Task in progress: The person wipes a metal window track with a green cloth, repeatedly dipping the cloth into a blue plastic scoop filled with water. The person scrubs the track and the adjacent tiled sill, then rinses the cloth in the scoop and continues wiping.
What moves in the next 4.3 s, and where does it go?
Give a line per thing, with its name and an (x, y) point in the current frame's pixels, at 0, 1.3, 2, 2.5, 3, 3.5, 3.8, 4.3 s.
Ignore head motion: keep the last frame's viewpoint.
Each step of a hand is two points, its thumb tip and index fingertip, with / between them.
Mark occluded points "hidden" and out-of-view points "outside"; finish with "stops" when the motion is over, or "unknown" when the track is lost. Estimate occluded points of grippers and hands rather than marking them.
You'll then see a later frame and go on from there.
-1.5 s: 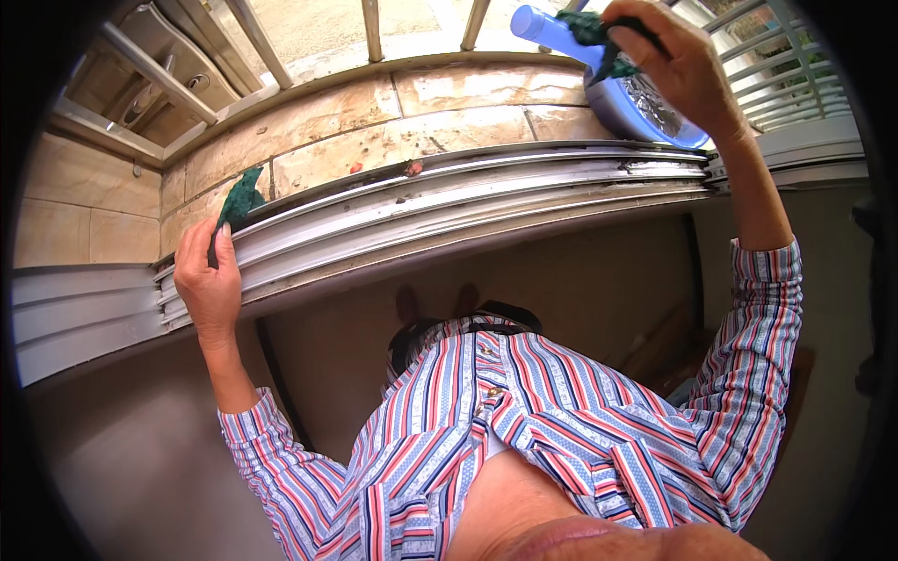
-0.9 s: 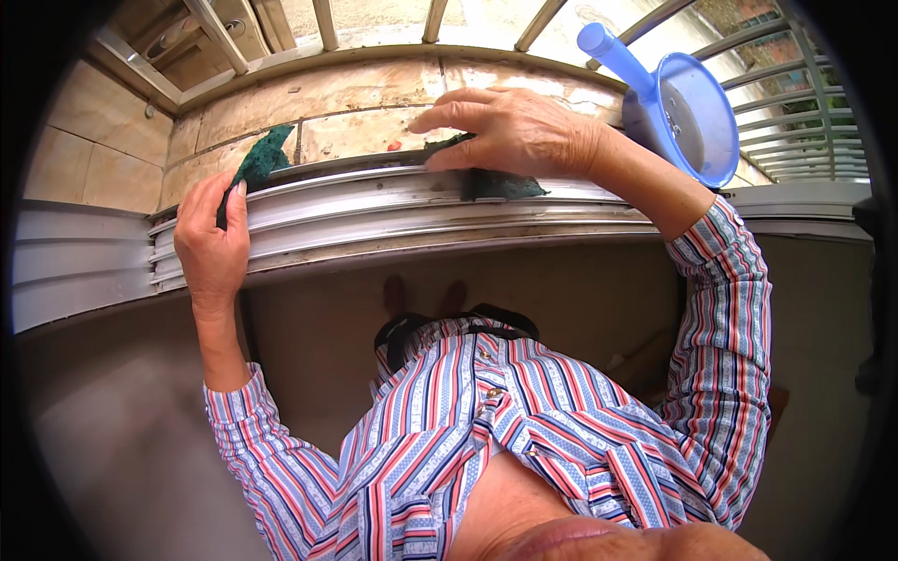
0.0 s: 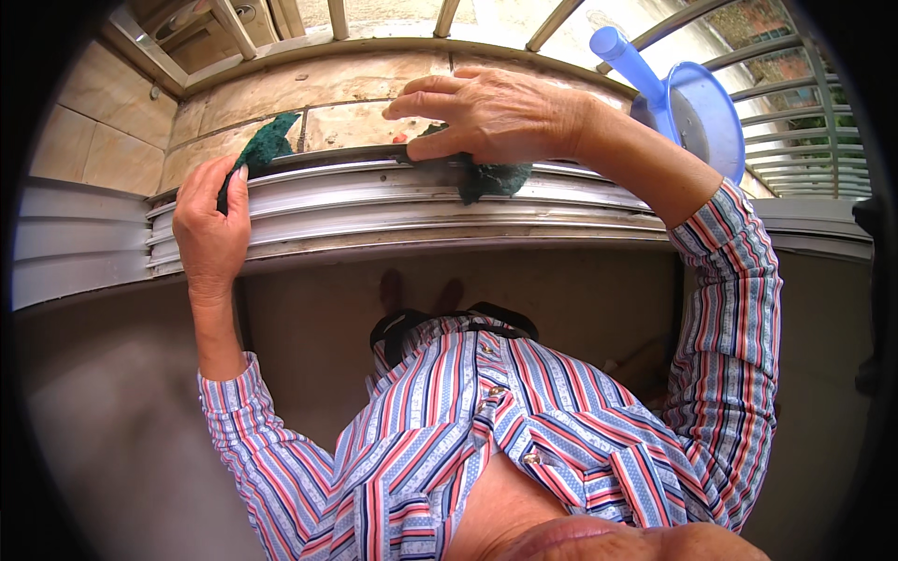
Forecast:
green scouring cloth: (262, 147) (272, 137) (280, 121) (282, 119) (285, 118) (297, 117) (340, 106) (309, 119)
dark green scouring cloth: (485, 174) (716, 116) (727, 95) (732, 84) (699, 125) (712, 110) (749, 110) (602, 134)
left hand: (237, 169)/(235, 155) (244, 160)/(242, 144) (252, 143)/(250, 129) unknown
right hand: (448, 140)/(415, 146) (728, 108)/(725, 82) (694, 138)/(675, 117) (757, 85)/(749, 75) (705, 110)/(707, 106) (728, 89)/(730, 99) (788, 94)/(783, 102) (620, 120)/(625, 114)

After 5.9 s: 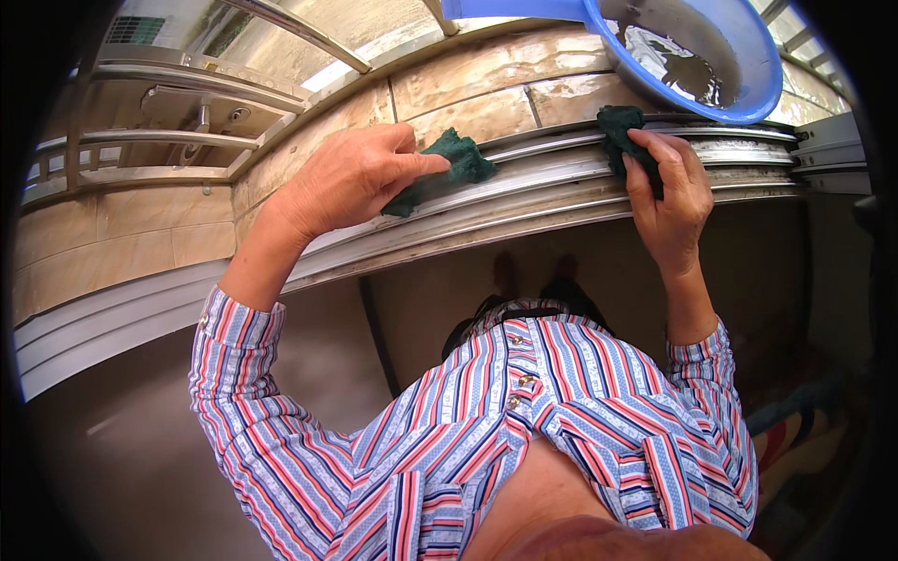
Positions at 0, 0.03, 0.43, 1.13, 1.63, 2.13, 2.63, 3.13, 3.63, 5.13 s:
green scouring cloth: (449, 164) (448, 164) (402, 188) (355, 172) (417, 189) (323, 225) (365, 197) (358, 193) (372, 206) (299, 238)
dark green scouring cloth: (624, 136) (621, 136) (604, 149) (607, 147) (595, 146) (597, 144) (587, 149) (585, 150) (579, 162) (560, 172)
left hand: (408, 180)/(438, 170) (408, 178)/(438, 168) (381, 193)/(403, 188) (320, 197)/(337, 188) (372, 209)/(398, 194) (298, 233)/(317, 228) (346, 215)/(380, 199) (326, 210)/(335, 193) (332, 247)/(353, 223) (291, 268)/(291, 249)
right hand: (629, 155)/(634, 132) (627, 155)/(632, 132) (613, 168)/(615, 148) (618, 164)/(619, 144) (605, 162)/(605, 145) (610, 163)/(611, 144) (600, 167)/(597, 148) (595, 165)/(594, 145) (589, 179)/(588, 159) (572, 190)/(566, 171)

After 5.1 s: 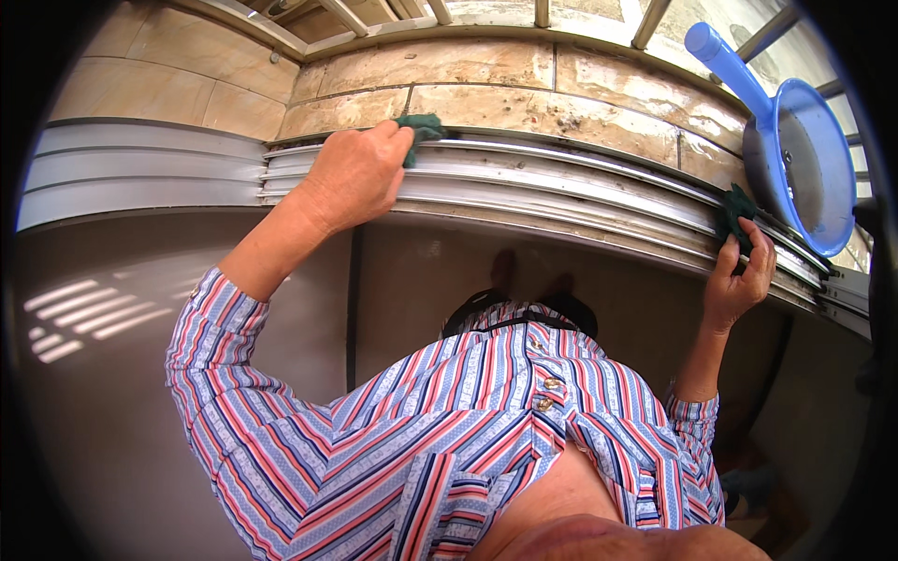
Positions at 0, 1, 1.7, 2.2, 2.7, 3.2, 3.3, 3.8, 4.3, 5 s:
green scouring cloth: (421, 132) (253, 149) (278, 149) (265, 126) (246, 128) (301, 137) (309, 128) (240, 140) (251, 152) (257, 135)
dark green scouring cloth: (735, 216) (740, 228) (730, 232) (732, 231) (738, 216) (733, 228) (731, 229) (730, 235) (725, 237) (729, 221)
left hand: (387, 165)/(402, 140) (242, 155)/(247, 170) (275, 167)/(273, 182) (251, 141)/(257, 154) (236, 136)/(237, 156) (299, 152)/(290, 176) (300, 136)/(294, 162) (238, 151)/(236, 171) (239, 164)/(243, 185) (258, 146)/(254, 171)
right hand: (736, 234)/(744, 219) (737, 250)/(747, 235) (727, 252)/(734, 235) (728, 252)/(739, 236) (737, 241)/(747, 223) (730, 254)/(738, 234) (726, 255)/(736, 236) (726, 259)/(737, 238) (720, 263)/(731, 241) (731, 246)/(740, 224)

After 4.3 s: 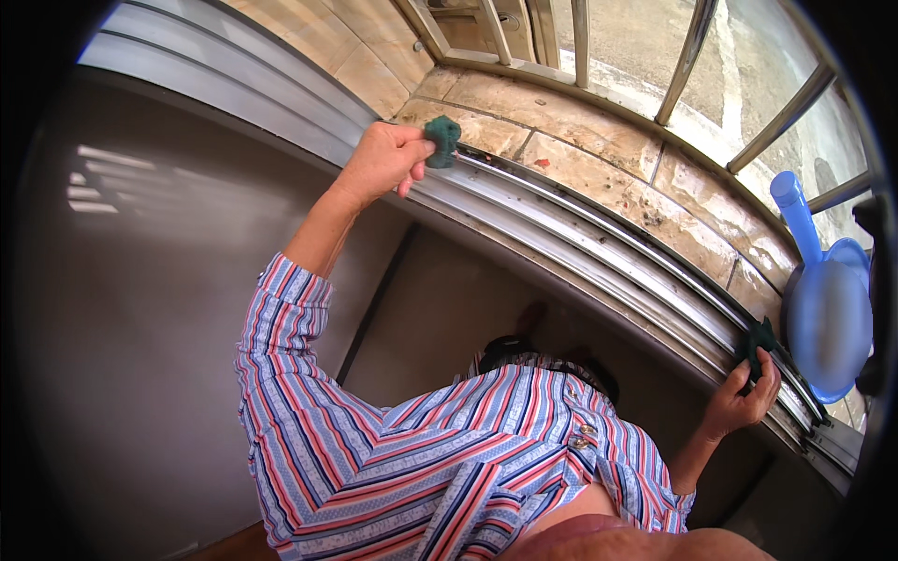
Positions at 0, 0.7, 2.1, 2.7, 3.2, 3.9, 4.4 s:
green scouring cloth: (442, 139) (449, 126) (542, 157) (554, 156) (553, 155) (553, 154) (533, 147)
left hand: (426, 143)/(422, 164) (445, 137)/(434, 156) (541, 162)/(510, 161) (558, 165)/(524, 164) (563, 177)/(517, 161) (558, 162)/(533, 168) (535, 157)/(506, 157)

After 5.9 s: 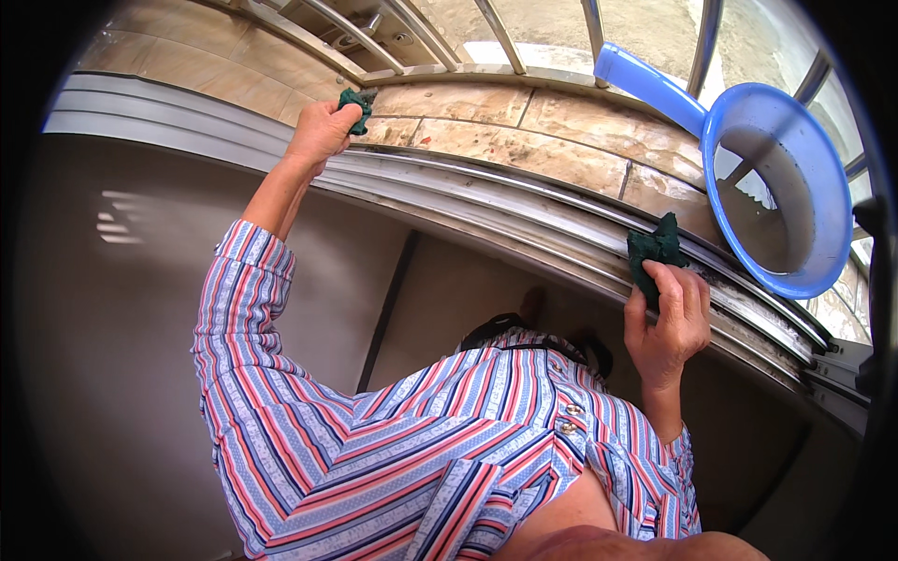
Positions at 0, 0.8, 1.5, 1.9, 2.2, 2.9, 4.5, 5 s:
green scouring cloth: (356, 108) (589, 99) (771, 160) (786, 128) (791, 115) (801, 85) (850, 202) hidden
dark green scouring cloth: (654, 251) (702, 240) (724, 241) (822, 187) (820, 158) (811, 105) hidden hidden
left hand: (360, 109)/(360, 122) (747, 179)/(765, 182) (765, 146)/(780, 153) (781, 113)/(791, 112) (749, 138)/(751, 136) unknown
right hand: (643, 287)/(650, 261) (687, 276)/(703, 250) (717, 273)/(736, 256) (829, 181)/(836, 163) (774, 157)/(765, 146) unknown

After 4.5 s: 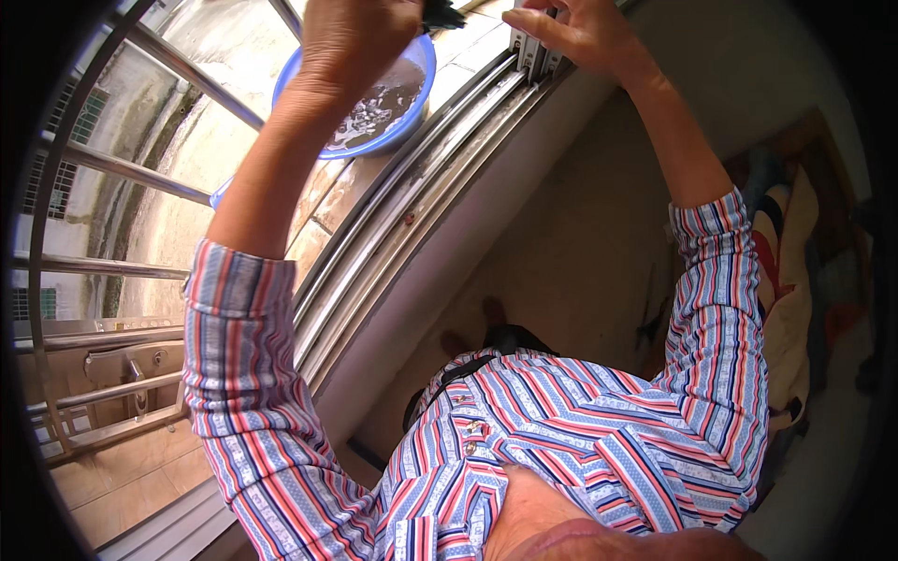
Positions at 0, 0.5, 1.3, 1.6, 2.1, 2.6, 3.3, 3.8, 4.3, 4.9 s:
green scouring cloth: (439, 14) hidden hidden hidden (487, 110) hidden hidden hidden hidden (504, 87)
left hand: outside (502, 94)/(505, 90) (510, 88)/(508, 86) (480, 100)/(471, 99) (462, 126)/(463, 123) (497, 90)/(503, 85) (480, 66)/(480, 66) (470, 99)/(473, 97) (436, 137)/(439, 138) (492, 95)/(495, 70)
right hand: (507, 19)/outside (590, 134)/(586, 122) (575, 166)/(572, 155) (583, 186)/(579, 177) (598, 114)/(594, 106) (568, 44)/(561, 35) (594, 98)/(589, 93) (587, 103)/(582, 99) (569, 97)/(562, 96) (506, 105)/(495, 69)

